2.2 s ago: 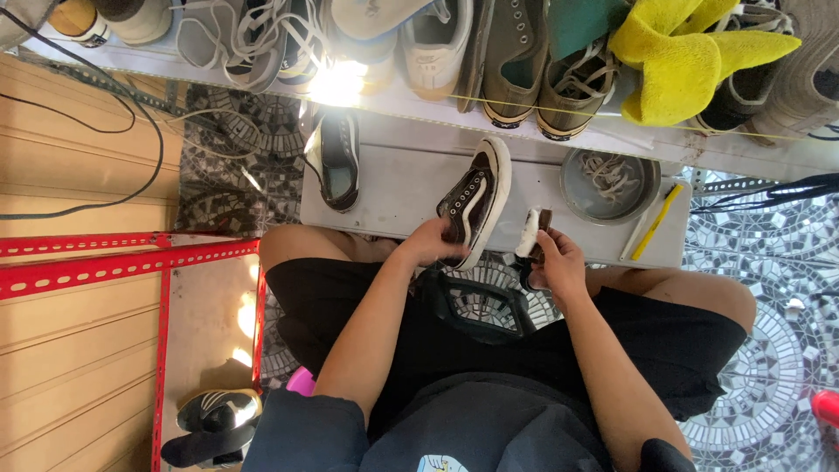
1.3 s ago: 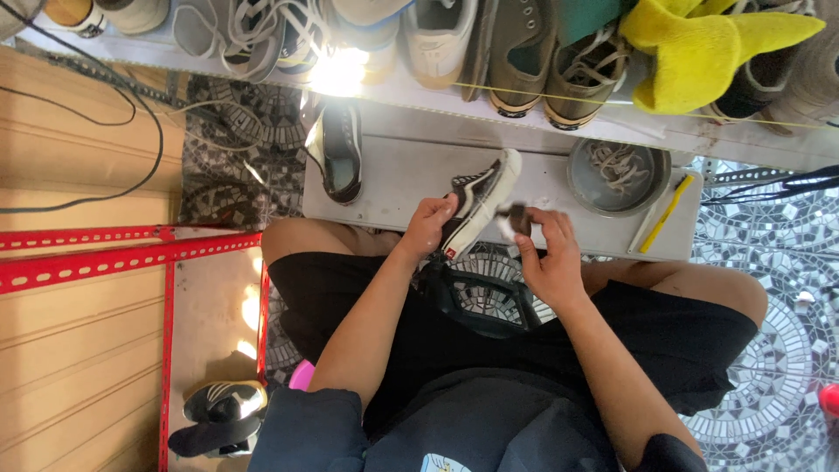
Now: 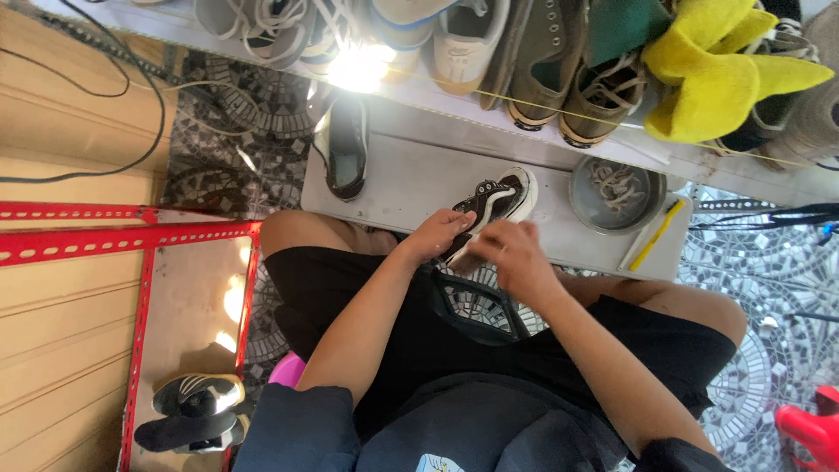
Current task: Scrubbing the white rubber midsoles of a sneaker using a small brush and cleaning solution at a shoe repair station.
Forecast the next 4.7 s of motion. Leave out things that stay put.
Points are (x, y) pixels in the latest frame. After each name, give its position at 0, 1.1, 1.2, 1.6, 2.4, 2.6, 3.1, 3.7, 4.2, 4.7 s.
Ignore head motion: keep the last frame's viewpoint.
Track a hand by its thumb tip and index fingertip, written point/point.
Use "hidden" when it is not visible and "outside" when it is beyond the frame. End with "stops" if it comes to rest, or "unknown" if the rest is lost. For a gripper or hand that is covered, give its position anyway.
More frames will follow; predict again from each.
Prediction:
black sneaker with white stripe and sole: (490, 212) (484, 218) (487, 217) (486, 213) (476, 215) (473, 214) (475, 215) (469, 207) (469, 203) (489, 214)
small brown wooden brush: (469, 260) (492, 227) (458, 272) (486, 248) (530, 191) (500, 224) (525, 207) (528, 207) (514, 210) (544, 233)
left hand: (469, 216)/(463, 236) (471, 220)/(469, 239) (467, 219)/(465, 238) (464, 216)/(462, 234) (456, 211)/(452, 227) (452, 207)/(449, 225) (457, 209)/(438, 234) (441, 215)/(436, 223) (441, 206)/(439, 206) (490, 218)/(461, 179)
right hand: (495, 247)/(473, 239) (502, 234)/(480, 225) (483, 254)/(459, 253) (508, 236)/(482, 234) (530, 208)/(529, 199) (502, 225)/(508, 215) (515, 219)/(528, 208) (519, 217)/(536, 205) (509, 213)/(525, 198) (547, 231)/(548, 232)

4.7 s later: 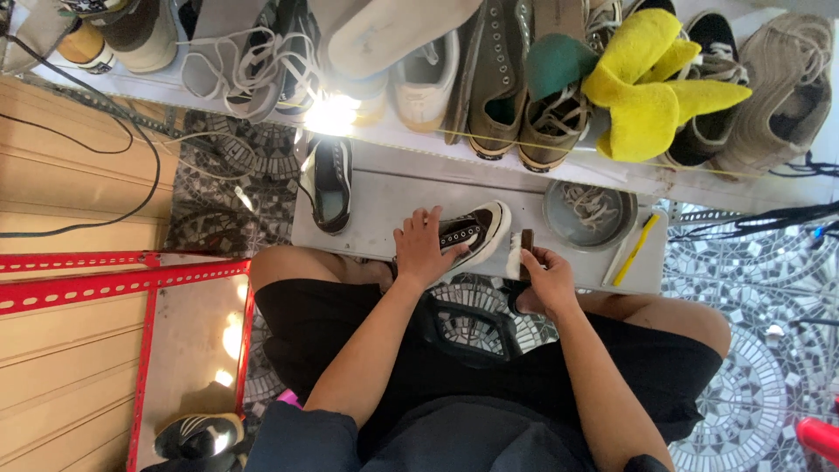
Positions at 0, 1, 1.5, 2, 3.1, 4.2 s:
black sneaker with white stripe and sole: (465, 237) (460, 237) (448, 235) (448, 234) stops
small brown wooden brush: (522, 252) (534, 226) (493, 252) (498, 248) (523, 233) (508, 237)
left hand: (466, 241)/(436, 206) (466, 259)/(476, 233) (461, 260)/(470, 237) (457, 259)/(468, 239) stops
right hand: (524, 250)/(526, 251) (529, 238)/(542, 223) (503, 255)/(493, 248) (496, 253)/(509, 238) (510, 242)/(523, 238) (499, 245)/(512, 236)

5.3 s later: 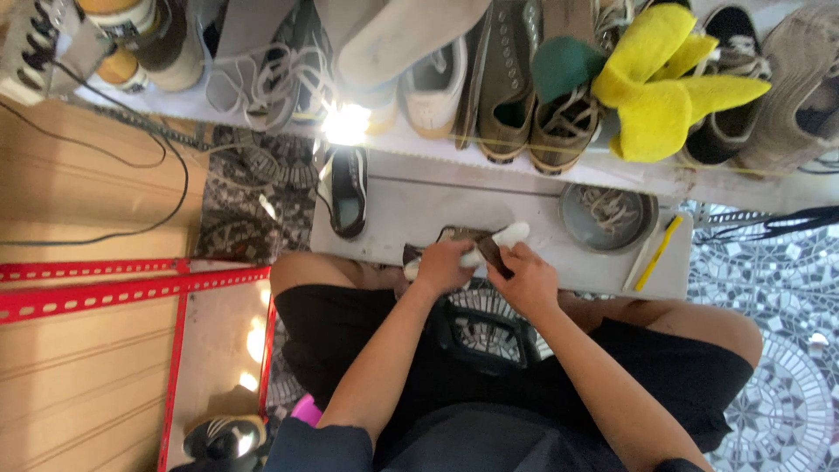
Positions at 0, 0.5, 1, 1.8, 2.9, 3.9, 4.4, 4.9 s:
black sneaker with white stripe and sole: (465, 248) (462, 237) (461, 235) (468, 233) (481, 234) (486, 224) (479, 223) (477, 228)
small brown wooden brush: (493, 256) (540, 232) (521, 249) (561, 233) (510, 246) (510, 246) (494, 255) (498, 252)
left hand: (475, 262)/(476, 245) (463, 264)/(475, 251) (466, 262)/(473, 248) (492, 261)/(497, 241) (480, 254)/(476, 231) (492, 251)/(481, 230) (482, 244)/(472, 227) (476, 249)/(468, 231)
right hand: (494, 261)/(507, 252) (538, 242)/(546, 223) (523, 262)/(522, 243) (558, 239)/(571, 230) (518, 249)/(518, 232) (502, 253)/(518, 236) (486, 258)/(500, 242) (486, 253)/(503, 238)

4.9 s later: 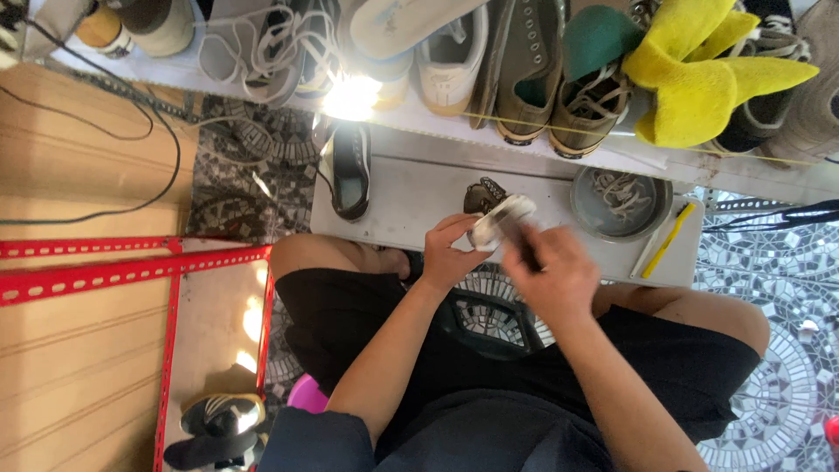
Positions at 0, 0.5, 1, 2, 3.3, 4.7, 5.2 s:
black sneaker with white stripe and sole: (494, 215) (490, 214) (465, 215) (474, 235) (476, 233) (469, 231) (482, 227)
small brown wooden brush: (519, 243) (526, 225) (529, 232) (495, 267) (509, 248) (545, 249) (570, 235)
left hand: (492, 237)/(484, 218) (498, 234)/(490, 215) (474, 236)/(450, 206) (473, 261)/(461, 243) (483, 264)/(471, 246) (459, 260)/(447, 237) (459, 256)/(450, 241)
right hand: (507, 243)/(526, 228) (520, 229)/(542, 216) (531, 239)/(543, 225) (509, 262)/(495, 250) (529, 257)/(511, 240) (545, 252)/(548, 235) (570, 243)/(580, 232)

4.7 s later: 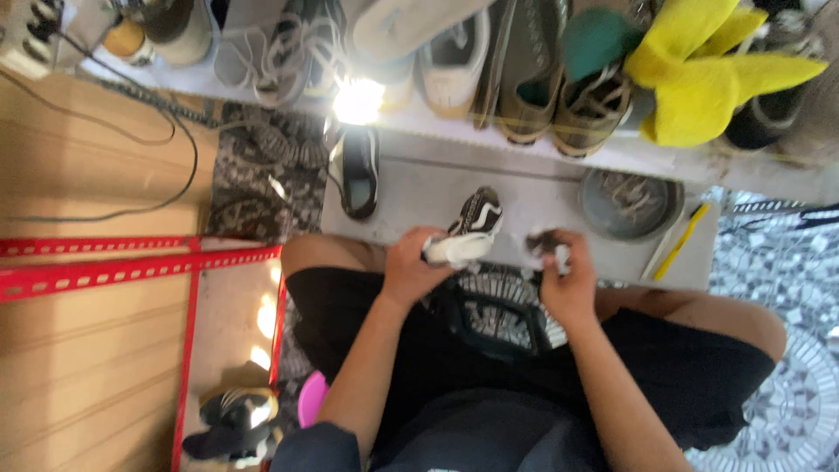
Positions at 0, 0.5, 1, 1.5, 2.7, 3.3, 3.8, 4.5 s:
black sneaker with white stripe and sole: (469, 229) (484, 226) (524, 223) (527, 226) (523, 225) (499, 222) (494, 206) (493, 212)
small brown wooden brush: (547, 248) (573, 234) (512, 247) (485, 257) (499, 242) (629, 213) (615, 192) (545, 198)
left hand: (460, 258)/(448, 235) (460, 255)/(452, 240) (498, 258)/(490, 244) (494, 260)/(486, 246) (494, 265)/(481, 252) (449, 246)/(445, 222) (452, 240)/(438, 213) (462, 245)/(455, 221)
right hand: (547, 250)/(550, 234) (573, 242)/(584, 230) (530, 251)/(516, 235) (514, 260)/(493, 241) (516, 255)/(504, 233) (621, 224)/(643, 210) (611, 201)/(628, 189) (544, 213)/(548, 196)

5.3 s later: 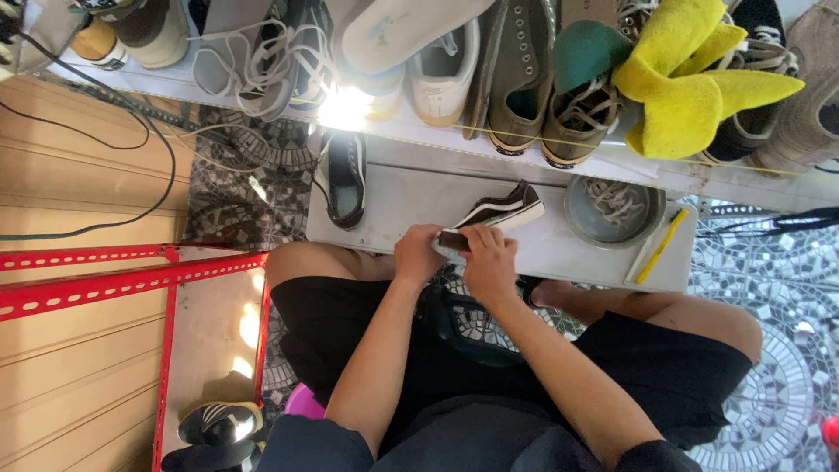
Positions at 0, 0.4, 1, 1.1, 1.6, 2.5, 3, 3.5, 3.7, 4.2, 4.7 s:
black sneaker with white stripe and sole: (496, 216) (487, 221) (487, 217) (484, 220) (485, 214) (499, 214) (494, 215) (479, 221) (490, 214) (478, 228) (480, 230)
small brown wooden brush: (455, 241) (487, 223) (504, 221) (526, 207) (497, 226) (476, 234) (465, 234) (500, 212) (470, 241) (511, 209) (496, 228)
right hand: (473, 242)/(471, 225) (497, 233)/(507, 218) (507, 235)/(520, 219) (518, 225)/(538, 212) (497, 226)/(510, 214) (478, 235)/(490, 219) (478, 242)/(471, 224) (515, 223)/(501, 208) (497, 238)/(475, 227) (524, 220)/(509, 207) (519, 228)/(503, 220)

